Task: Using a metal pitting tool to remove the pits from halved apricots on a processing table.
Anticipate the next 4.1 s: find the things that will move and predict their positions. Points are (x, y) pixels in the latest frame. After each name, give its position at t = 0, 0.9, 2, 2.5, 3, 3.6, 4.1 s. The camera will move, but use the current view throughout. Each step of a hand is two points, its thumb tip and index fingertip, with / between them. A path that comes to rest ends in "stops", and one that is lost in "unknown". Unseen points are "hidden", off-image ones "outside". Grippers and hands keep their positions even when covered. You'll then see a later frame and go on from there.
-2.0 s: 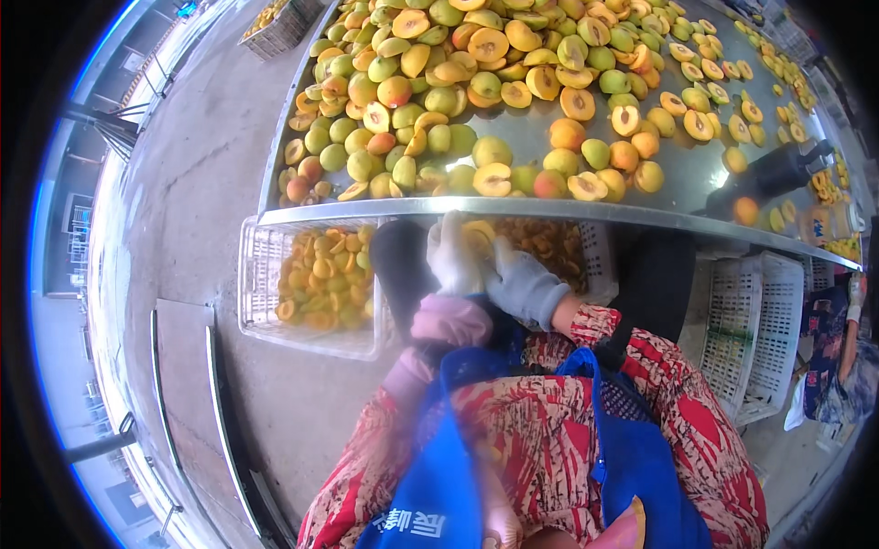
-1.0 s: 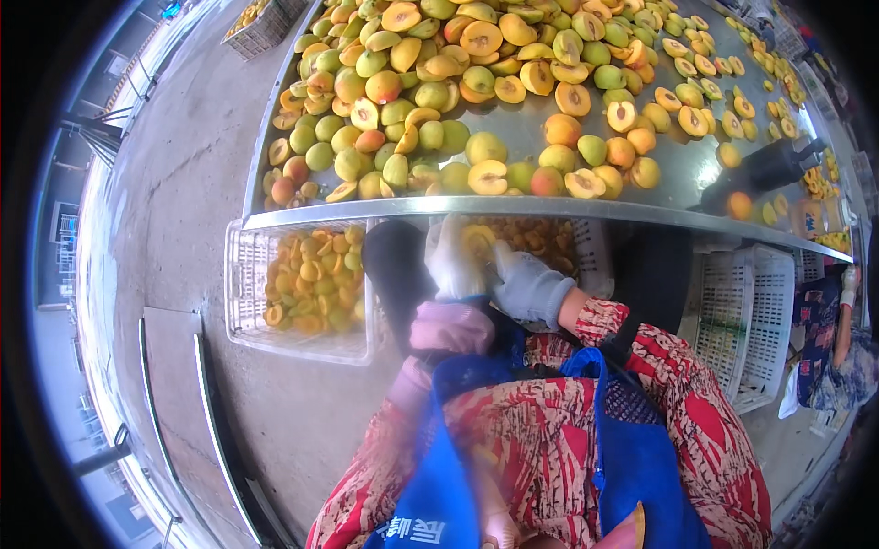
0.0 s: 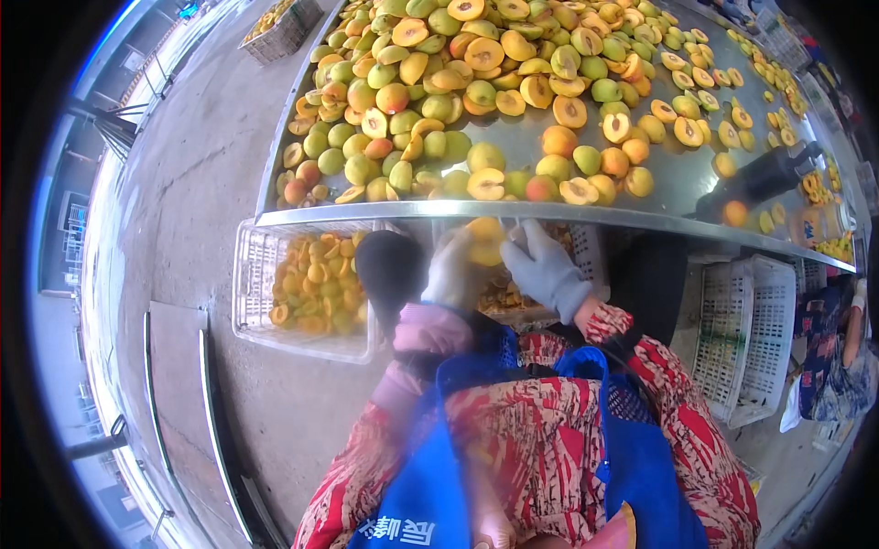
metal pitting tool: (514, 231) (488, 251) (489, 270) (505, 285) (512, 280) hidden hidden
yellow apricot half: (485, 242) (477, 241) (484, 250) (508, 267) hidden hidden hidden
orange apricot half: (569, 111) (569, 111) (569, 111) (569, 111) (569, 111) (535, 176) (500, 240)
left hand: (468, 235)/(479, 227) (446, 225)/(469, 217) (470, 225)/(483, 235) (506, 244)/(517, 249) (363, 188)/(345, 180) (579, 100)/(553, 96) (489, 226)/(489, 217)
right hand: (504, 251)/(508, 236) (480, 270)/(488, 262) (482, 291)/(480, 299) (504, 307)/(510, 321) (520, 307)/(515, 291) (560, 294)/(549, 291) (499, 245)/(502, 239)

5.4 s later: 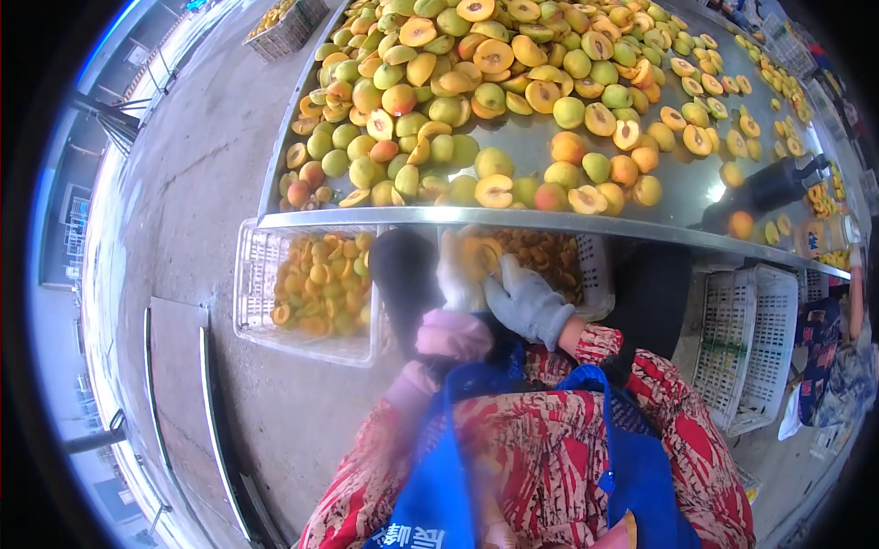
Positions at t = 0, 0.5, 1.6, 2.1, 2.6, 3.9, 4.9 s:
metal pitting tool: (493, 265) (500, 270) (500, 282) (508, 291) (524, 290) (491, 261) (486, 277)
orange apricot half: (479, 255) (486, 260) (496, 263) (510, 272) hidden hidden hidden
yellow-green apricot half: (493, 163) (493, 163) (493, 163) (493, 163) (493, 163) (479, 246) (472, 258)
left hand: (444, 234)/(474, 227) (477, 235)/(486, 231) (472, 231)/(491, 237) (503, 241)/(514, 248) (381, 182)/(354, 173) (452, 230)/(468, 219) (452, 234)/(469, 234)
right hand: (490, 280)/(500, 270) (493, 290)/(495, 285) (496, 299)/(499, 307) (509, 313)/(518, 322) (527, 307)/(526, 297) (485, 275)/(487, 266) (484, 293)/(478, 298)

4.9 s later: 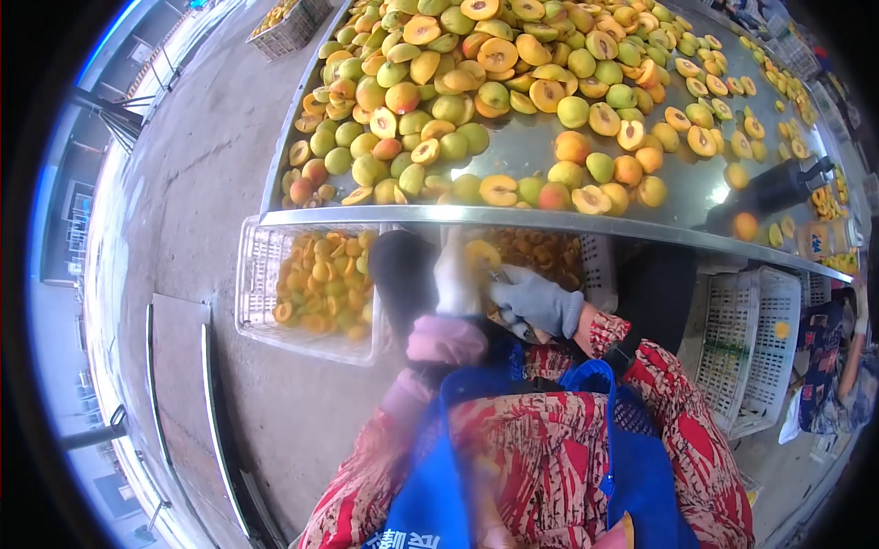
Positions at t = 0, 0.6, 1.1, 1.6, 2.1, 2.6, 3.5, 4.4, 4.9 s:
metal pitting tool: (494, 276) (511, 280) (548, 262) (583, 245) (613, 230) (616, 205) (501, 257) (499, 262) (501, 265)
yellow-green apricot half: (481, 257) (512, 263) (352, 224) hidden hidden hidden hidden hidden hidden
yellow apricot half: (604, 119) (604, 119) (604, 119) (604, 119) (600, 152) (591, 202) (490, 239) (487, 246) (489, 247)
left hand: (461, 231)/(478, 232) (504, 231)/(514, 244) (319, 198)/(339, 191) (340, 207)/(328, 199) (613, 132)/(612, 105) (594, 222)/(599, 161) (468, 223)/(489, 220) (459, 224)/(476, 224) (467, 225)/(481, 230)
right hand: (492, 291)/(485, 297) (513, 305)/(515, 310) (561, 279)/(558, 269) (770, 239)/(759, 237) (602, 238)/(603, 213) (603, 202)/(591, 190) (501, 269)/(500, 247) (493, 276)/(502, 270) (489, 279)/(498, 267)

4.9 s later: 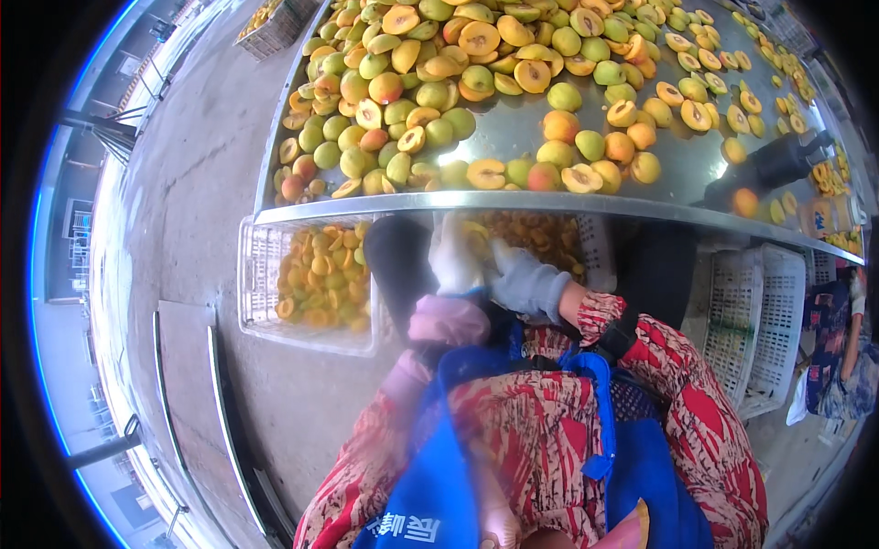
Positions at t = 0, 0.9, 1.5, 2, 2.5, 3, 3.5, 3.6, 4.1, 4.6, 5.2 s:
metal pitting tool: (489, 252) (495, 258) hidden hidden (494, 261) hidden hidden hidden (486, 279) stops
yellow apricot half: (475, 235) (481, 245) (472, 235) (478, 240) (482, 242) (482, 249) (471, 250) (476, 252) (484, 255) stops
left hand: (452, 215)/(467, 219) (465, 220)/(487, 224) (451, 216)/(465, 218) (454, 219)/(465, 222) (471, 222)/(484, 232) (464, 228)/(475, 233) (443, 219)/(468, 228) (447, 220)/(471, 230) (462, 226)/(482, 237) (477, 235)/(492, 243) (476, 240)/(491, 246)
right hand: (476, 267)/(486, 255) (495, 266)/(504, 255) (478, 270)/(486, 255) (480, 281)/(488, 262) (488, 287)/(484, 285) (483, 295)/(489, 293) (480, 288)/(485, 278) (480, 293)/(484, 291) (487, 307)/(498, 311) stops

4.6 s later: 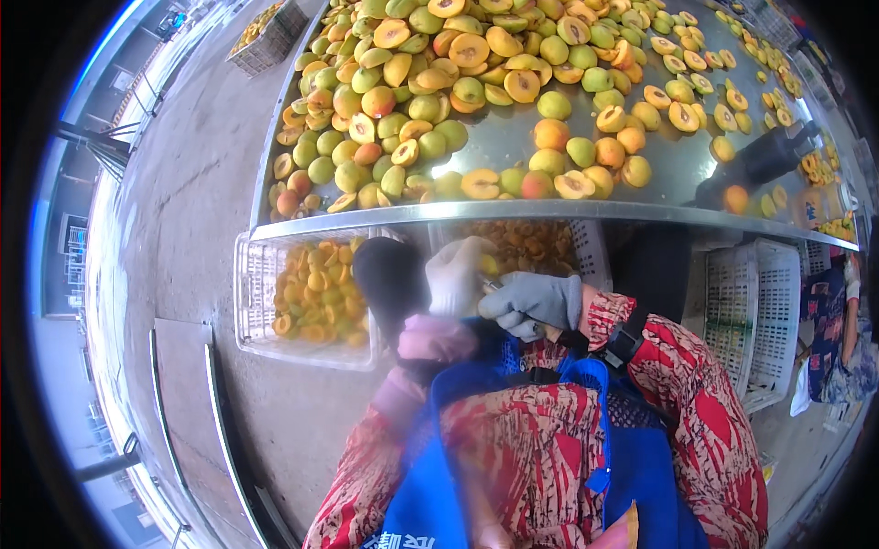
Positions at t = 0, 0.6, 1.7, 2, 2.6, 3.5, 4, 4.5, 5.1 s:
metal pitting tool: (489, 285) (486, 286) (496, 281) hidden hidden (528, 267) hidden hidden (479, 249)
greenish-yellow apricot half: hidden hidden hidden hidden hidden hidden hidden (536, 128) (462, 239)
left hand: (474, 242)/(488, 250) (473, 247)/(487, 252) (466, 222)/(482, 223) (340, 213)/(328, 206) (559, 142)/(554, 132) (502, 256)/(496, 248) (566, 120)/(550, 97) (510, 111)/(534, 105) (428, 226)/(447, 210)
right hand: (489, 312)/(497, 312) (485, 315)/(501, 311) (502, 317)/(511, 317) (525, 299)/(520, 280) (536, 282)/(532, 265) (522, 280)/(519, 283) (531, 296)/(520, 288) (563, 258)/(556, 255) (478, 268)/(487, 260)

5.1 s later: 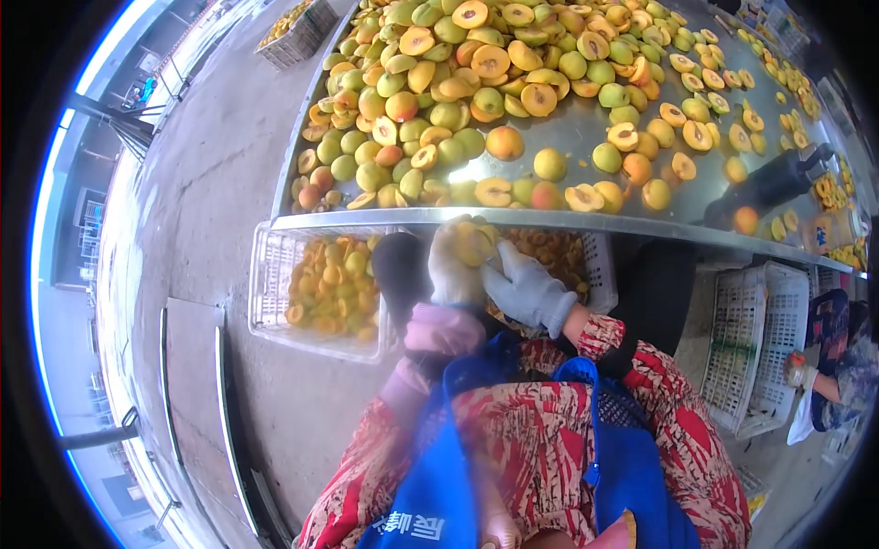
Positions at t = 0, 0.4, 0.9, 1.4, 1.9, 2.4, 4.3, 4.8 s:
metal pitting tool: (489, 254) (482, 260) (485, 256) (481, 268) (492, 270) (493, 281) hidden (541, 279)
greenish-yellow apricot half: (474, 243) (470, 246) (473, 247) (469, 256) (481, 259) (488, 261) (485, 261) hidden
left hand: (442, 228)/(461, 215) (442, 228)/(464, 223) (464, 231)/(468, 218) (446, 229)/(469, 229) (465, 227)/(481, 235) (484, 237)/(495, 246) (465, 236)/(472, 231) (482, 151)/(468, 131)
right hand: (486, 272)/(496, 265) (476, 272)/(487, 264) (481, 265)/(493, 259) (479, 288)/(486, 272) (486, 293)/(496, 278) (488, 299)/(492, 304) (514, 275)/(513, 265) (546, 286)/(548, 278)

